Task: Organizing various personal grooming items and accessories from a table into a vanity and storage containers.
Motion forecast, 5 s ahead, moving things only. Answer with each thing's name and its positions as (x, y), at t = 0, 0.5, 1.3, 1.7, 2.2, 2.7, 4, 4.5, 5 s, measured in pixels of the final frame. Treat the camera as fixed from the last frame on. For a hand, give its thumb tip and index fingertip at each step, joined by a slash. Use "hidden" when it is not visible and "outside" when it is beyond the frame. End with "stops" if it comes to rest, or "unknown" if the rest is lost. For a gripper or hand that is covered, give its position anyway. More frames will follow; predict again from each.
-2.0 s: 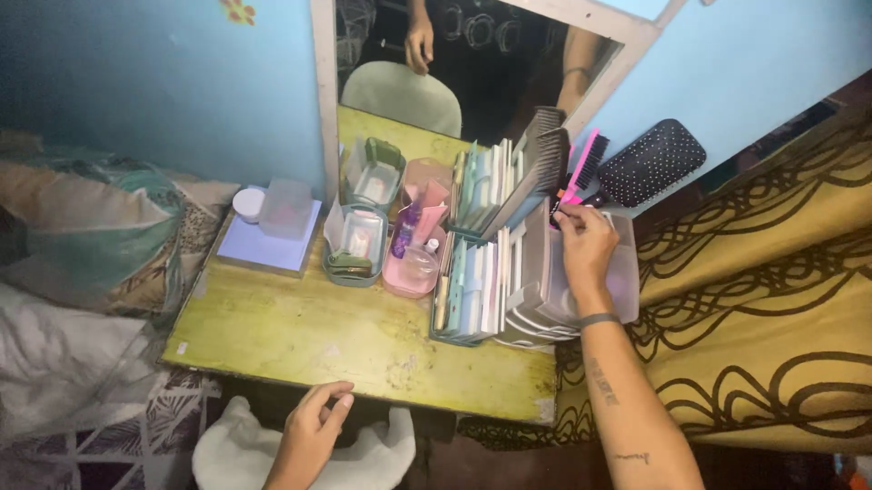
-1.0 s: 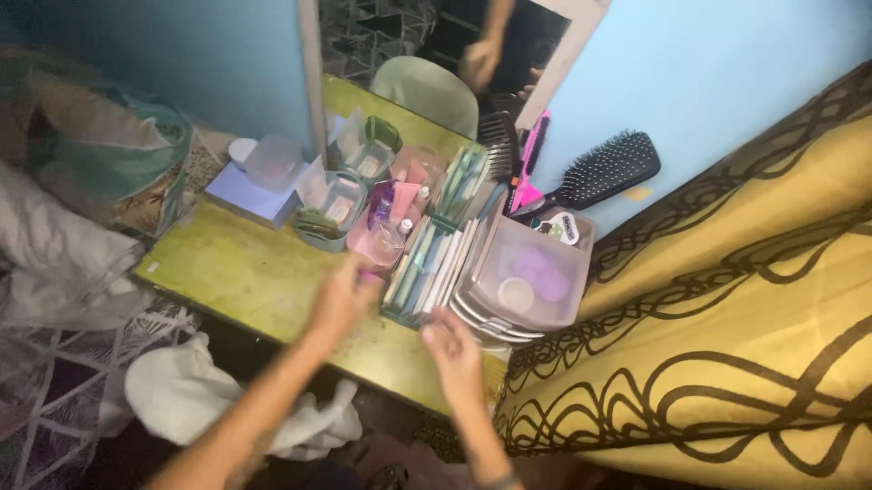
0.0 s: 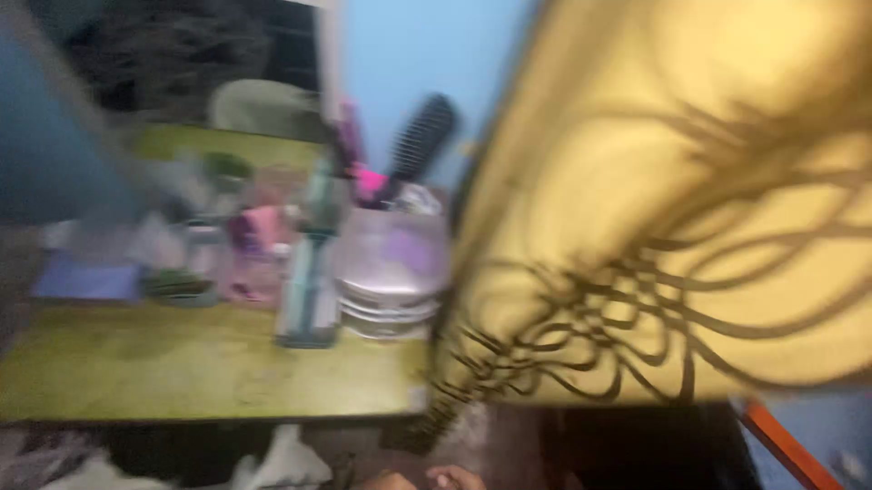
left hand: (405, 476)/(410, 479) outside outside outside outside outside outside outside outside
right hand: (450, 469)/(444, 469) outside outside outside outside outside outside outside outside

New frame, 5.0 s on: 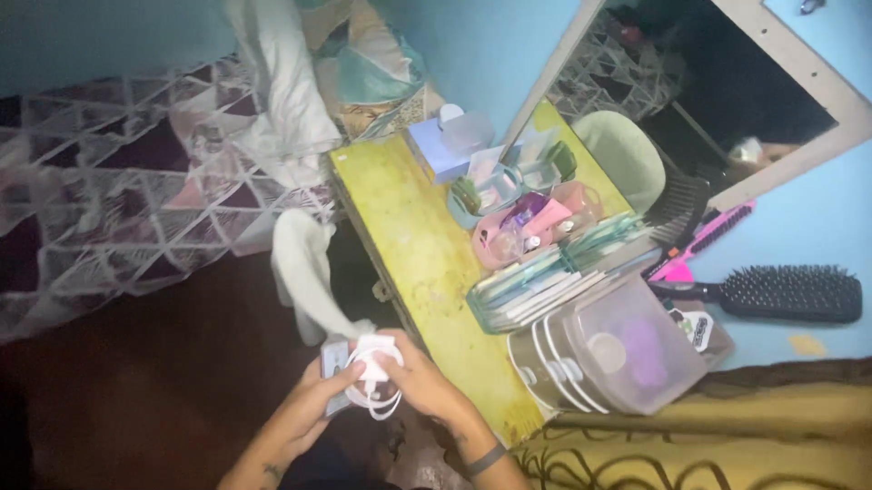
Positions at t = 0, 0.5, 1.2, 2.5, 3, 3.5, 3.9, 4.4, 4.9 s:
white charger with coiled cable: (373, 369) (419, 259) (498, 210) (493, 232) (499, 240) (499, 240) hidden hidden hidden
small picture card case: (335, 370) (385, 252) (392, 210) (411, 204) (717, 315) hidden hidden hidden hidden
left hand: (359, 366)/(364, 354) (403, 238)/(406, 236) (407, 199)/(410, 208) (421, 184)/(429, 179) (712, 299)/(730, 308) (675, 323)/(697, 320) (479, 421)/(491, 416) outside outside
right hand: (375, 360)/(372, 342) (430, 251)/(430, 248) (498, 223)/(509, 196) (495, 242)/(493, 247) unknown

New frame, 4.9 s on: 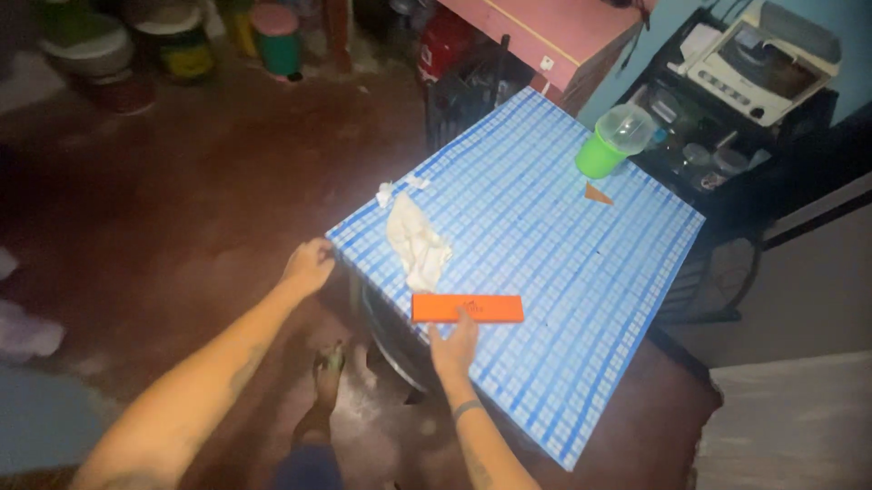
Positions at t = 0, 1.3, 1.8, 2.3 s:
off-white cloth: (417, 244) (451, 234) hidden hidden
crumpled white tissue wad: (384, 195) (234, 233) (154, 183) (204, 62)
left hand: (331, 259)/(329, 245) (258, 224)/(256, 226) (151, 161)/(162, 168) (202, 47)/(203, 50)
right hand: (432, 324)/(462, 307) (421, 253)/(445, 247) (381, 180)/(394, 175) (373, 163)/(382, 163)

